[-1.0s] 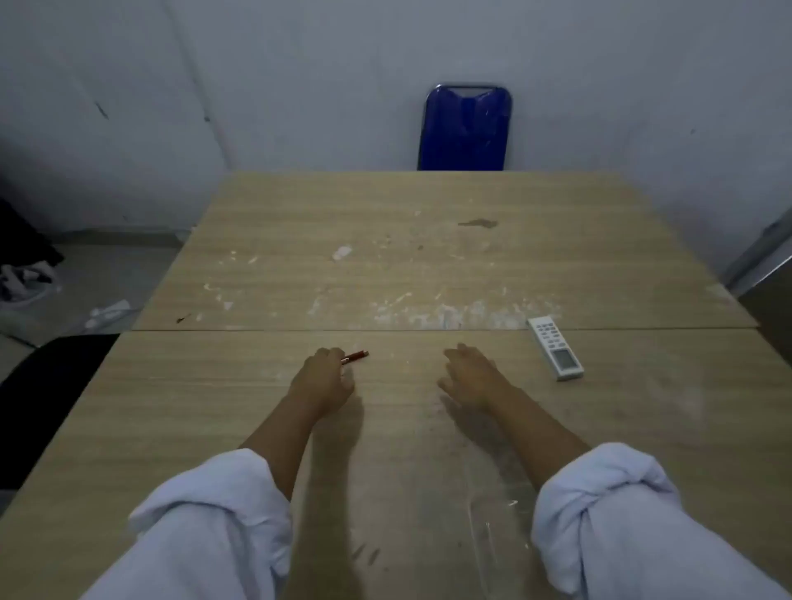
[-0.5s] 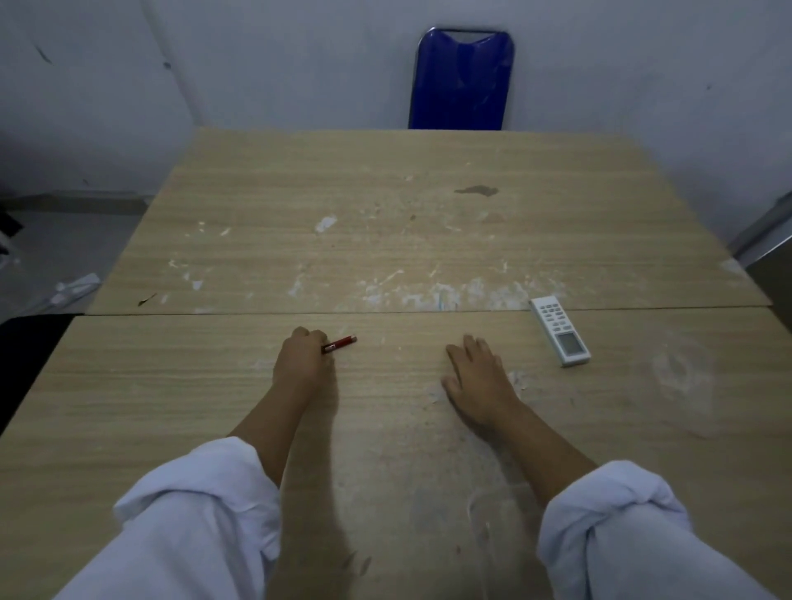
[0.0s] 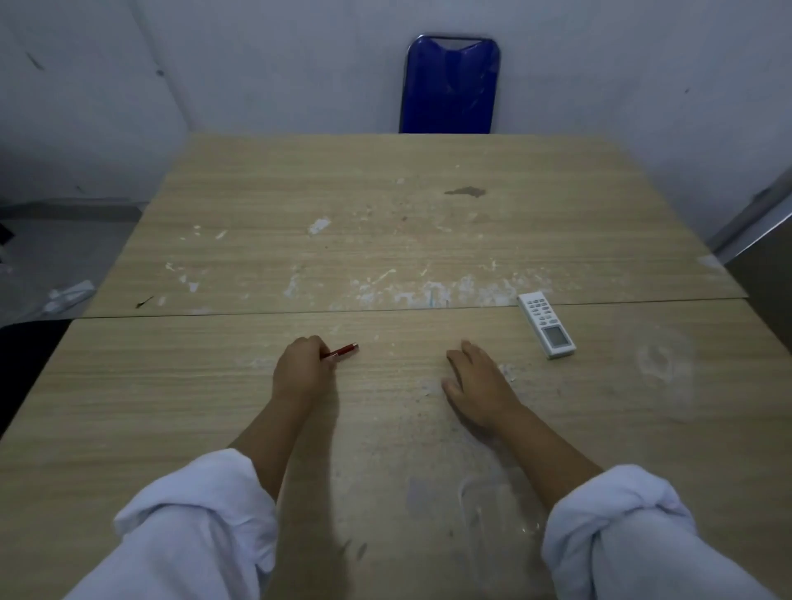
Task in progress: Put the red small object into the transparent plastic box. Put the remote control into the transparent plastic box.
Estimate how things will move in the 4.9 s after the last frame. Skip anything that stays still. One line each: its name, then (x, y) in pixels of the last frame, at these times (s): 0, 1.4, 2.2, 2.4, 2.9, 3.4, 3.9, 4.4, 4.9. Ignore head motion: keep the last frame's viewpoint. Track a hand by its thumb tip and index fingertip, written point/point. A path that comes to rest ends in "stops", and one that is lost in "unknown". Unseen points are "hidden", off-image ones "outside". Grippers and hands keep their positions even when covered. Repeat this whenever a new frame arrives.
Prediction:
small red keychain flashlight: (339, 353) (510, 503) stops
white remote control: (547, 324) (547, 324) (547, 324) (545, 321) (528, 374) (524, 481) (538, 544) (535, 544) (525, 542)
left hand: (329, 356)/(324, 353) (507, 505)/(505, 501) (444, 435)/(438, 422) (443, 438)/(437, 422) (485, 409)/(465, 376) (510, 496)/(505, 446) (529, 558)/(517, 508) (526, 550)/(511, 515) (547, 436)/(527, 416)
right hand: (446, 377)/(450, 350) (569, 479)/(549, 471) (548, 359)/(562, 346) (542, 350)/(561, 337) (552, 406)/(544, 383) (562, 508)/(539, 455) (592, 483)/(576, 477) (580, 469)/(568, 473) (686, 424)/(681, 417)

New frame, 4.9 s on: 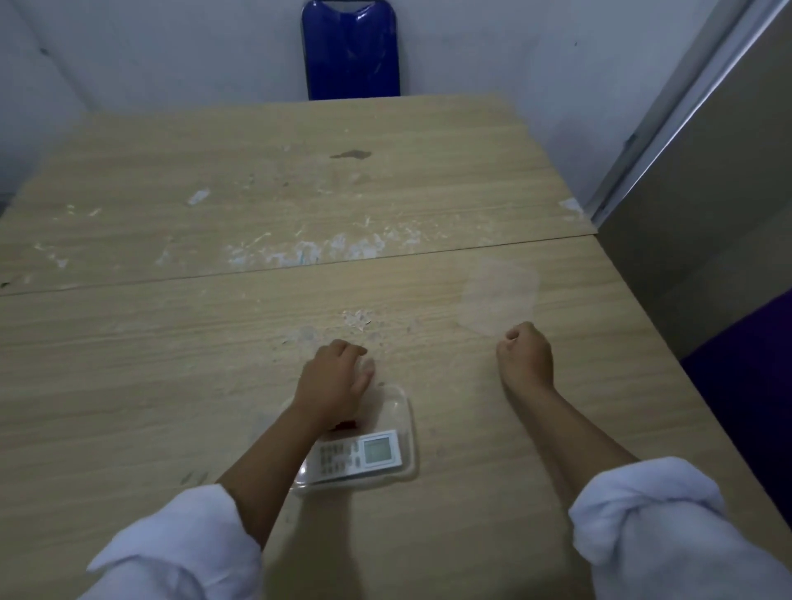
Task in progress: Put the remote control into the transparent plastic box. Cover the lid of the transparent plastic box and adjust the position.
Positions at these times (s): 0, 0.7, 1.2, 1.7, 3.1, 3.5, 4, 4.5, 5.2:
small red keychain flashlight: (343, 426) (343, 426) (343, 426) (343, 426) (343, 426) (343, 426) (343, 426) (343, 426) (463, 319)
white remote control: (354, 456) (354, 456) (354, 456) (354, 456) (354, 456) (354, 456) (354, 456) (354, 456) (466, 340)
transparent plastic box: (351, 439) (351, 439) (351, 439) (351, 439) (337, 449) (332, 448) (337, 446) (343, 444) (471, 328)
transparent plastic lid: (499, 298) (459, 318) (360, 346) (354, 383) (342, 429) (339, 434) (342, 431) (347, 429) (468, 322)
left hand: (371, 363)/(364, 350) (354, 356)/(350, 347) (283, 327)/(294, 337) (284, 404)/(281, 387) (294, 436)/(275, 391) (312, 454)/(295, 391) (310, 441)/(284, 391) (286, 434)/(271, 408) (418, 314)/(400, 290)
right hand: (505, 344)/(506, 339) (510, 326)/(504, 326) (413, 334)/(403, 329) (411, 378)/(425, 359) (372, 421)/(387, 381) (335, 446)/(373, 383) (350, 431)/(386, 378) (380, 414)/(405, 380) (531, 318)/(525, 323)

